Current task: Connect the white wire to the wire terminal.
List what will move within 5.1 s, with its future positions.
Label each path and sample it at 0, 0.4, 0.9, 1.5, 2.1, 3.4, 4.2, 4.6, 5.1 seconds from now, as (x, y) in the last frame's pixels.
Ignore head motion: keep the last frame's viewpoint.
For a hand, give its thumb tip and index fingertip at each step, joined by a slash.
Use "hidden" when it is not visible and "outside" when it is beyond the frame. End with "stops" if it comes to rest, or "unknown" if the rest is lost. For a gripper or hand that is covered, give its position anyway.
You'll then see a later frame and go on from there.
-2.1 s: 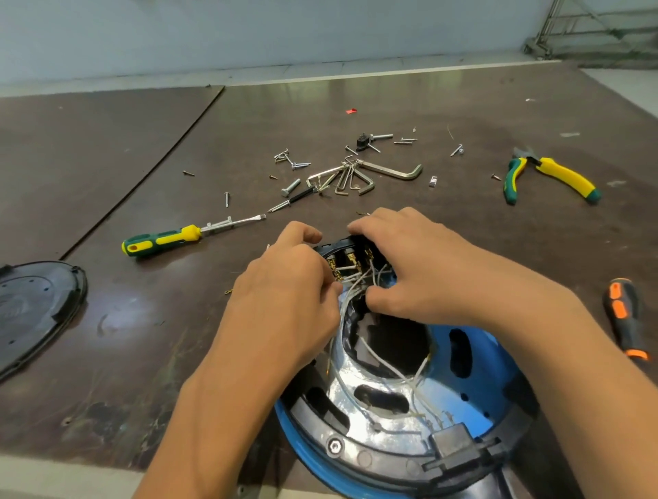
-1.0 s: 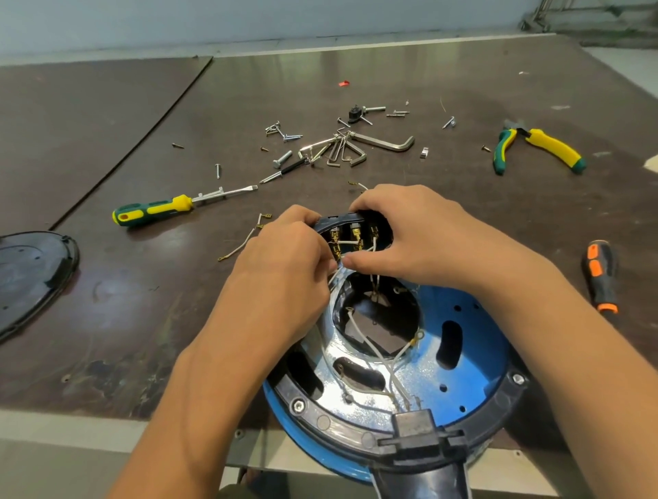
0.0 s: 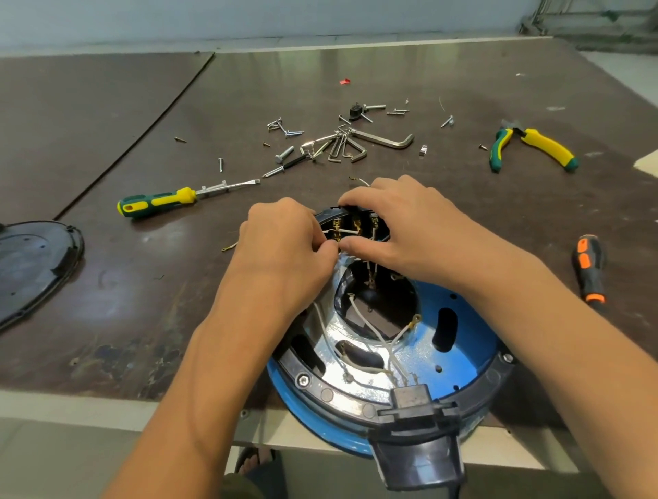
white wire with brass connectors: (335, 231) (335, 230) (333, 231) (355, 243) stops
left hand: (334, 233)/(329, 247) (336, 232)/(328, 245) (325, 233)/(320, 249) (348, 246)/(354, 240) (354, 242)/(358, 237) (355, 252)/(350, 246) (359, 251)/(353, 244) stops
right hand: (335, 238)/(333, 201) (335, 239)/(331, 205) (328, 239)/(331, 209) (350, 243)/(344, 190) (354, 239)/(348, 205) (363, 232)/(355, 207) (357, 234)/(348, 194) (355, 235)/(352, 208) (353, 235)/(351, 205)

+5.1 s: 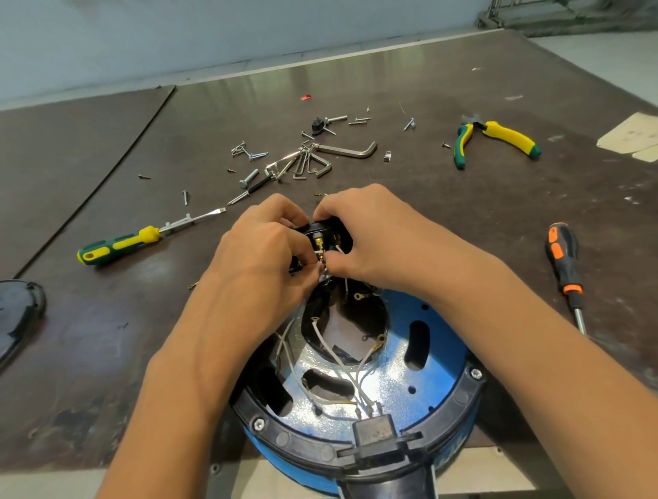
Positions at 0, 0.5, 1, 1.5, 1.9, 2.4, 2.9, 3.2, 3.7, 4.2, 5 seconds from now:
white wire with brass connectors: (321, 261) (321, 262) (321, 259) (319, 258) (316, 252) (313, 250) (307, 251) (314, 250) (319, 251) (319, 248) (285, 260)
white jumper wire with brass connectors: (193, 285) (193, 285) (193, 285) (193, 285) (193, 285) (193, 285) (193, 285) (193, 285) (193, 285) (193, 285) (221, 247)
left hand: (321, 267)/(315, 268) (327, 269)/(318, 273) (322, 266)/(316, 269) (319, 265)/(313, 269) (321, 263)/(306, 251) (324, 258)/(317, 190) (326, 253)/(319, 192) (328, 251)/(331, 206) (328, 247)/(334, 205) (331, 248)/(332, 209) (223, 254)/(220, 248)
right hand: (314, 256)/(309, 225) (314, 258)/(308, 227) (315, 256)/(310, 225) (315, 252)/(313, 227) (315, 248)/(313, 225) (319, 244)/(311, 220) (319, 246)/(345, 249) (331, 246)/(349, 256) (329, 251)/(354, 259) (338, 238)/(353, 250) (389, 209)/(396, 224)

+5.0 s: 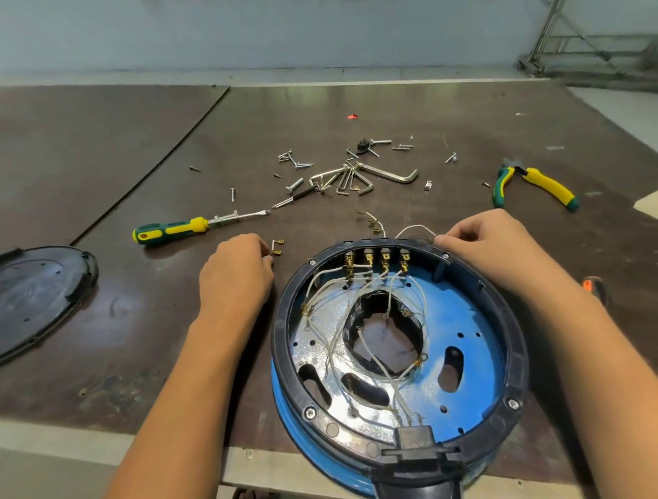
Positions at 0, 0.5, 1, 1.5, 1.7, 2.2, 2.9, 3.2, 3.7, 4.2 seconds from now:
white jumper wire with brass connectors: (272, 249) (332, 203) (392, 242) (392, 270) (391, 268) (389, 265) stops
left hand: (268, 255)/(264, 249) (320, 206)/(332, 207) (385, 250)/(393, 244) (392, 272)/(387, 275) (388, 268)/(384, 270) (387, 265)/(383, 265) (389, 268)/(383, 270) (388, 266)/(381, 268) (390, 265)/(382, 265) (387, 262)/(384, 262)
right hand: (432, 238)/(436, 253) (430, 193)/(420, 198) (399, 252)/(395, 240) (393, 276)/(391, 276) (390, 274)/(388, 273) (391, 273)/(393, 273) (391, 277)/(398, 278) (391, 275)/(395, 275) (385, 268)/(374, 230) (393, 269)/(378, 224)

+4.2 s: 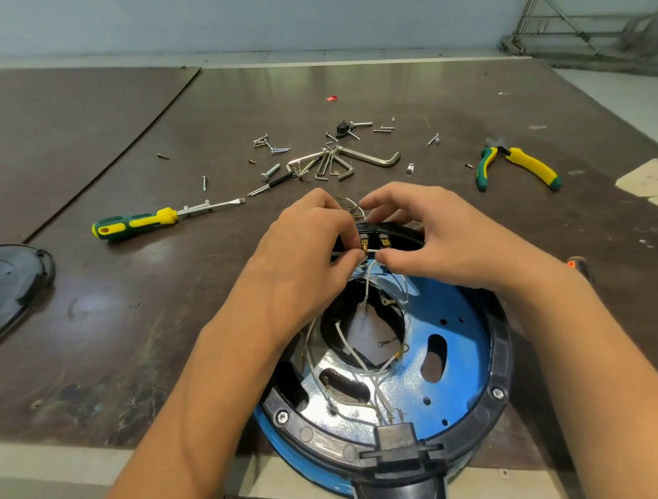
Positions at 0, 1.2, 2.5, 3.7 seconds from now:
left hand: (366, 249)/(361, 249) (353, 249)/(382, 244) stops
right hand: (372, 256)/(355, 209) (385, 245)/(366, 221) (386, 251)/(366, 220) (386, 243)/(367, 223)

